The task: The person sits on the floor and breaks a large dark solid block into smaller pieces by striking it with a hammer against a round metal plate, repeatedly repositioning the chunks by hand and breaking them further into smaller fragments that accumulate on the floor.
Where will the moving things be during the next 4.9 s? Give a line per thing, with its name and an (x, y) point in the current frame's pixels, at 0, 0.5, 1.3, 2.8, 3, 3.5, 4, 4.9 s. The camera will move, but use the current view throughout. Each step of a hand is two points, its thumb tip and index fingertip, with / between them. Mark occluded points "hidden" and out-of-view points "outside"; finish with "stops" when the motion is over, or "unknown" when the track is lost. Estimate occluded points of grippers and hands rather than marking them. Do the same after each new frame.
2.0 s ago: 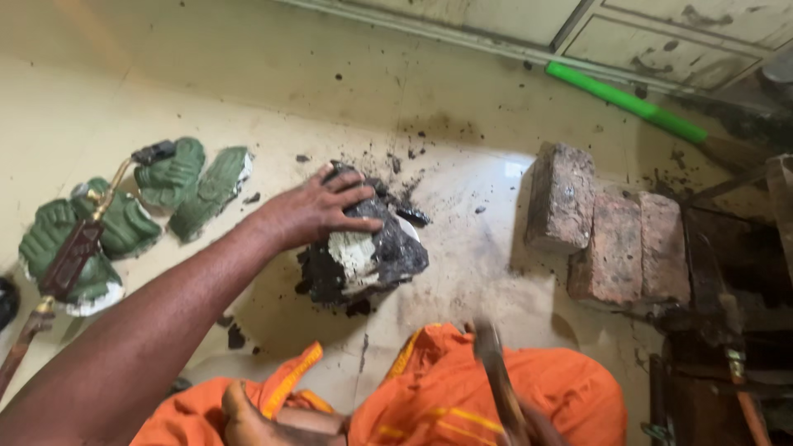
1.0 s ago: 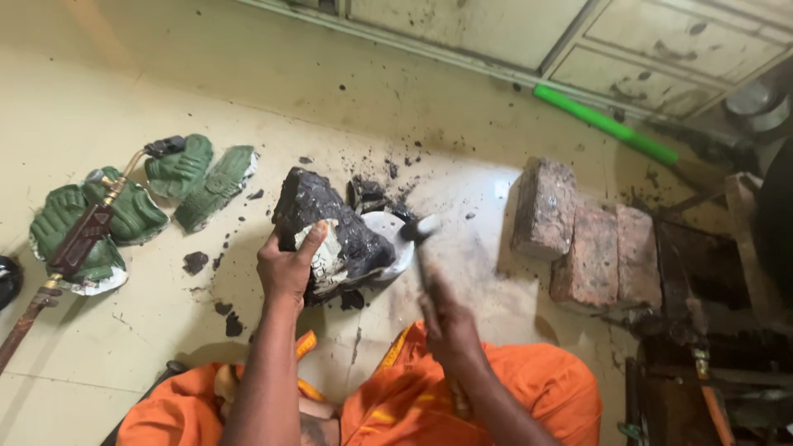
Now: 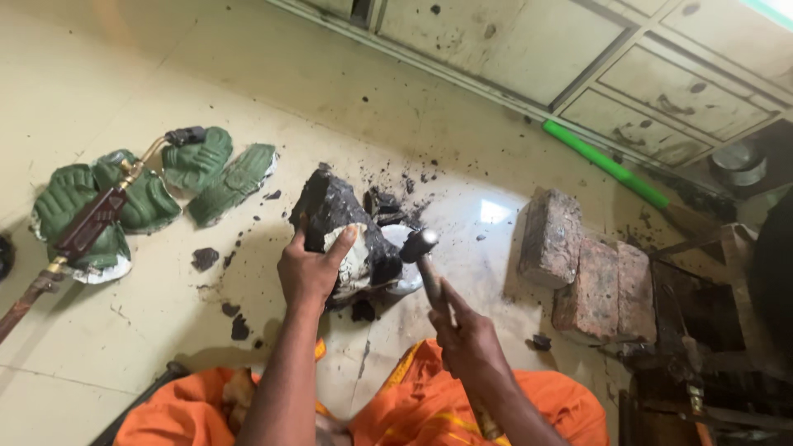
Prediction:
wooden-handled hammer: (442, 316) (435, 320) (443, 315) (421, 309) (444, 312) (443, 314) (439, 327) (446, 337)
large dark block with a white patch: (344, 235) (345, 232) (354, 243) (348, 259) (344, 260) (344, 261) (347, 260) (343, 283)
left hand: (356, 232)/(315, 216) (357, 231)/(326, 219) (354, 243)/(343, 232) (330, 262)/(334, 245) (330, 264)/(335, 241) (332, 263)/(333, 238) (333, 262)/(334, 232) (341, 287)/(335, 238)
right hand: (432, 323)/(443, 290) (435, 320)/(441, 284) (433, 315)/(441, 282) (425, 310)/(433, 277) (431, 315)/(443, 281) (429, 318)/(439, 284) (428, 331)/(437, 298) (433, 327)/(445, 296)

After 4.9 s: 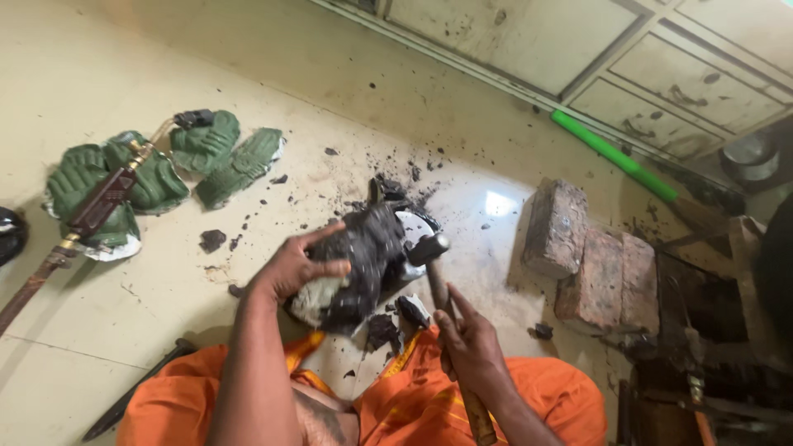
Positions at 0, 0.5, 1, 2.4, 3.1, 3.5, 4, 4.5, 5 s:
wooden-handled hammer: (449, 325) (443, 300) (433, 294) (428, 295) (455, 321) (458, 331) (467, 318) (478, 326) (456, 343)
large dark block with a white patch: (348, 269) (348, 278) (343, 275) (340, 277) (338, 272) (342, 268) (281, 246) (276, 249) (276, 249)
small dark fragment: (541, 331) (541, 331) (541, 331) (541, 331) (541, 331) (541, 331) (541, 331) (541, 331) (524, 334)
left hand: (346, 272)/(340, 225) (337, 287)/(336, 238) (333, 279)/(331, 236) (326, 275)/(330, 241) (332, 281)/(331, 237) (355, 281)/(319, 226) (296, 247)/(240, 206) (367, 317)/(364, 299) (354, 342)/(368, 328)
right hand: (437, 314)/(449, 284) (424, 301)/(437, 265) (415, 290)/(426, 257) (422, 303)/(430, 271) (451, 307)/(452, 282) (448, 322)/(448, 300) (452, 308)/(449, 288) (446, 306)/(436, 302) (503, 331)/(509, 317)

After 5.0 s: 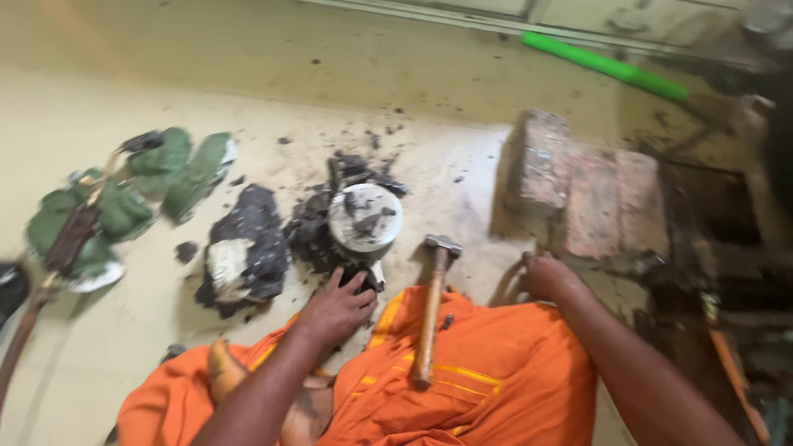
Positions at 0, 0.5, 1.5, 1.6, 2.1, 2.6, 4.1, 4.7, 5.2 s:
wooden-handled hammer: (432, 304) (432, 304) (432, 304) (432, 304) (432, 304) (436, 303) (378, 195) (341, 175) (362, 192)
large dark block with a white patch: (245, 250) (245, 250) (245, 250) (245, 250) (245, 250) (255, 242) (331, 199) (339, 196) (338, 198)
left hand: (362, 318)/(374, 303) (309, 278)/(318, 264) (336, 287)/(275, 245) (324, 285)/(262, 245) (239, 271)/(171, 250) (295, 241)/(238, 205) (331, 166)/(309, 161) (341, 166)/(323, 163) (336, 165)/(322, 162)
right hand: (516, 281)/(522, 266) (402, 280)/(407, 280) (323, 250)/(312, 217) (336, 245)/(330, 204) (353, 244)/(345, 202) (430, 309)/(434, 268) (412, 214)/(391, 172) (399, 194)/(380, 149) (413, 201)/(403, 178)

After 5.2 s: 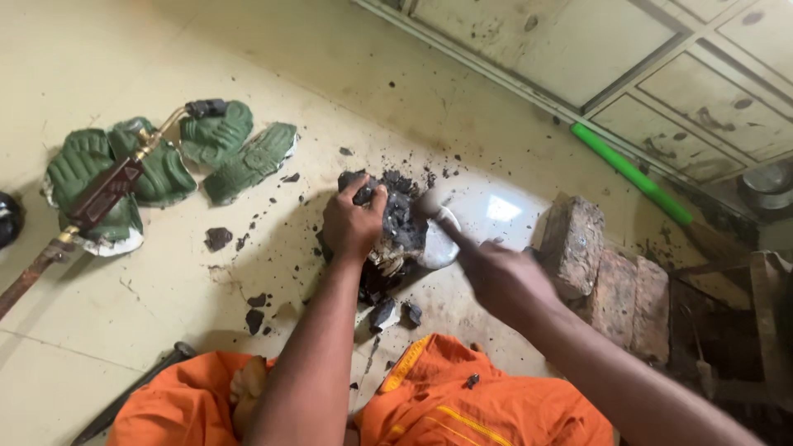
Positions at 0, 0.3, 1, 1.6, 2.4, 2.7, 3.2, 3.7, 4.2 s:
wooden-handled hammer: (468, 248) (487, 225) (464, 259) (484, 238) (473, 262) (487, 240) (485, 329) (489, 311) (450, 332)
large dark block with a white patch: (387, 225) (384, 224) (383, 225) (383, 223) (384, 225) (382, 222) (360, 223) (317, 227) (313, 226)
left hand: (382, 189)/(364, 179) (382, 192)/(365, 181) (381, 191)/(365, 179) (384, 189)/(367, 176) (384, 189)/(368, 175) (384, 191)/(368, 176) (350, 198)/(324, 170) (289, 194)/(267, 182) (275, 209)/(268, 201)
right hand: (465, 253)/(462, 228) (471, 239)/(469, 189) (461, 263)/(447, 228) (464, 248)/(457, 202) (466, 271)/(445, 229) (467, 253)/(472, 203) (464, 293)/(460, 272) (455, 277)/(458, 251) (422, 295)/(419, 270)

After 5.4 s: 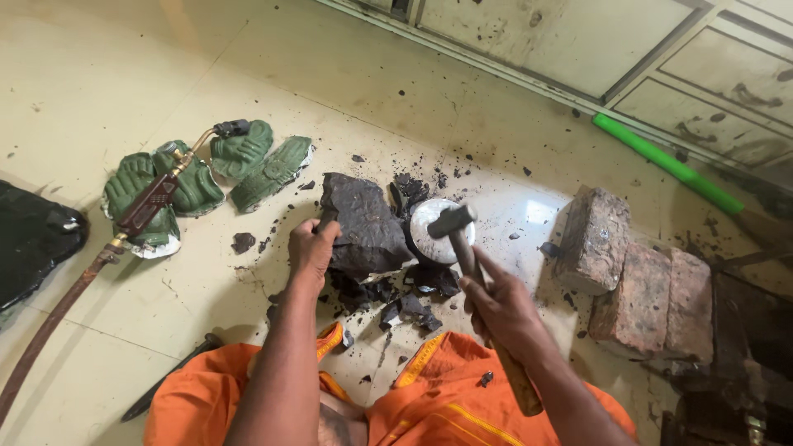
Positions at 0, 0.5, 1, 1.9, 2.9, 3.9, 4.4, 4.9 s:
wooden-handled hammer: (478, 295) (430, 293) (494, 267) (490, 237) (472, 250) (518, 262) (487, 352) (490, 303)
large dark block with a white patch: (363, 224) (367, 234) (369, 230) (380, 229) (376, 218) (373, 226) (354, 206) (364, 220)
left hand: (336, 229)/(334, 231) (356, 225)/(317, 215) (358, 209)/(337, 199) (362, 210)/(350, 205) (372, 206)/(348, 199) (367, 205)/(339, 199) (325, 191)/(312, 181) (355, 205)/(337, 191)
right hand: (466, 283)/(473, 250) (421, 302)/(416, 256) (480, 271)/(489, 231) (470, 258)/(468, 218) (475, 263)/(468, 228) (512, 251)/(519, 219) (485, 347)/(480, 323) (483, 287)/(487, 261)

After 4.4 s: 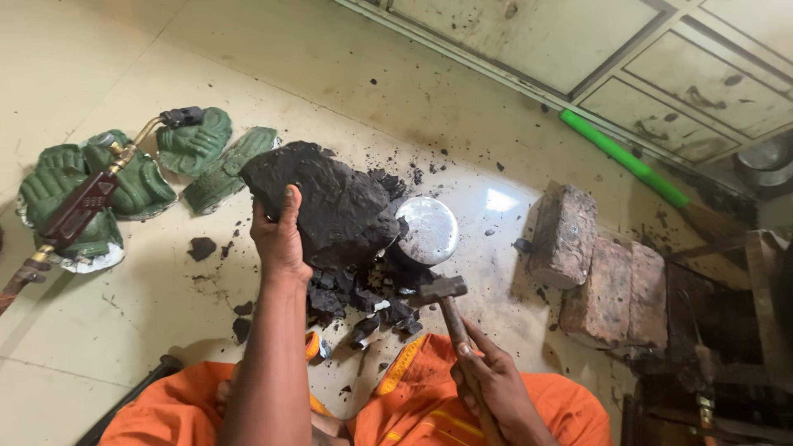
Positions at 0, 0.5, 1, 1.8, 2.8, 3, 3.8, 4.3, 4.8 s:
wooden-handled hammer: (463, 349) (465, 300) (484, 338) (458, 321) (471, 290) (487, 299) (549, 288) (572, 288) (618, 297)
large dark block with a white patch: (325, 203) (336, 219) (326, 198) (411, 243) (402, 218) (397, 217) (388, 216) stops
left hand: (293, 188)/(277, 176) (327, 203)/(305, 187) (318, 184)/(294, 156) (399, 319)/(427, 250) (404, 258)/(418, 178) (391, 254)/(413, 180) (381, 252)/(398, 173) stops
right hand: (462, 345)/(456, 319) (459, 285)/(462, 257) (476, 323)/(482, 297) (456, 303)/(462, 278) (468, 284)/(492, 255) (494, 279)/(507, 252) (505, 270)/(510, 249) (544, 272)/(553, 252) (581, 269)/(591, 248)

